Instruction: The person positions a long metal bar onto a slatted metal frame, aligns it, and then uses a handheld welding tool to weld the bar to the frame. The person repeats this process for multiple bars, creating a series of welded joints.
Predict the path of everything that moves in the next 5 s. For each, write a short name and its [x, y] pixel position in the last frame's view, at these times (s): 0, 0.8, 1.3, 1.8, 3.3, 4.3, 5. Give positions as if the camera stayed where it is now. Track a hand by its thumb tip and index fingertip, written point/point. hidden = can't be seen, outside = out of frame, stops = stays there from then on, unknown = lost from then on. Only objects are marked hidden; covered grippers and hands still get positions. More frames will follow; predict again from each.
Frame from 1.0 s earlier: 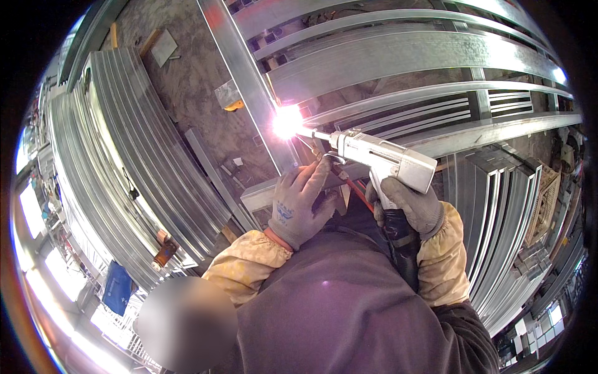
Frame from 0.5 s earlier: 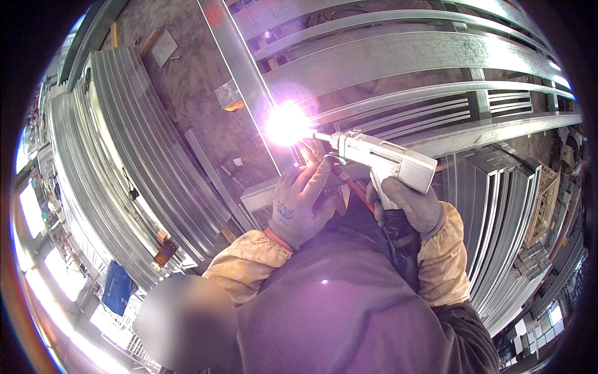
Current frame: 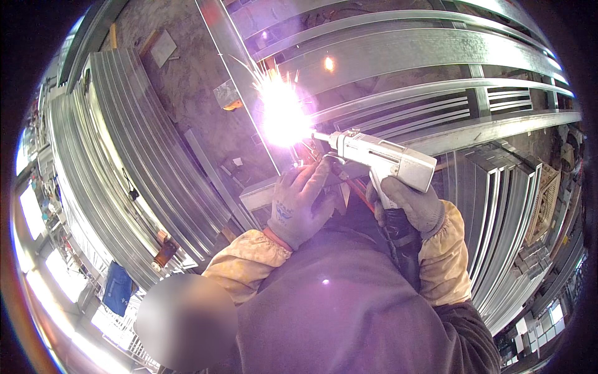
silver handheld laser welding gun: [385, 160] [384, 164] [385, 168] [388, 170] [369, 238] [374, 211] [377, 209]
left hand: [327, 199]/[327, 159] [327, 200]/[327, 162] [327, 202]/[329, 165] [328, 207]/[329, 166] [291, 373]/[288, 318] [339, 361]/[313, 303] [343, 363]/[319, 302]
right hand: [384, 179]/[371, 164] [385, 184]/[371, 168] [384, 187]/[371, 171] [386, 194]/[376, 172] [362, 238]/[337, 233] [362, 201]/[342, 203] [363, 201]/[338, 197]

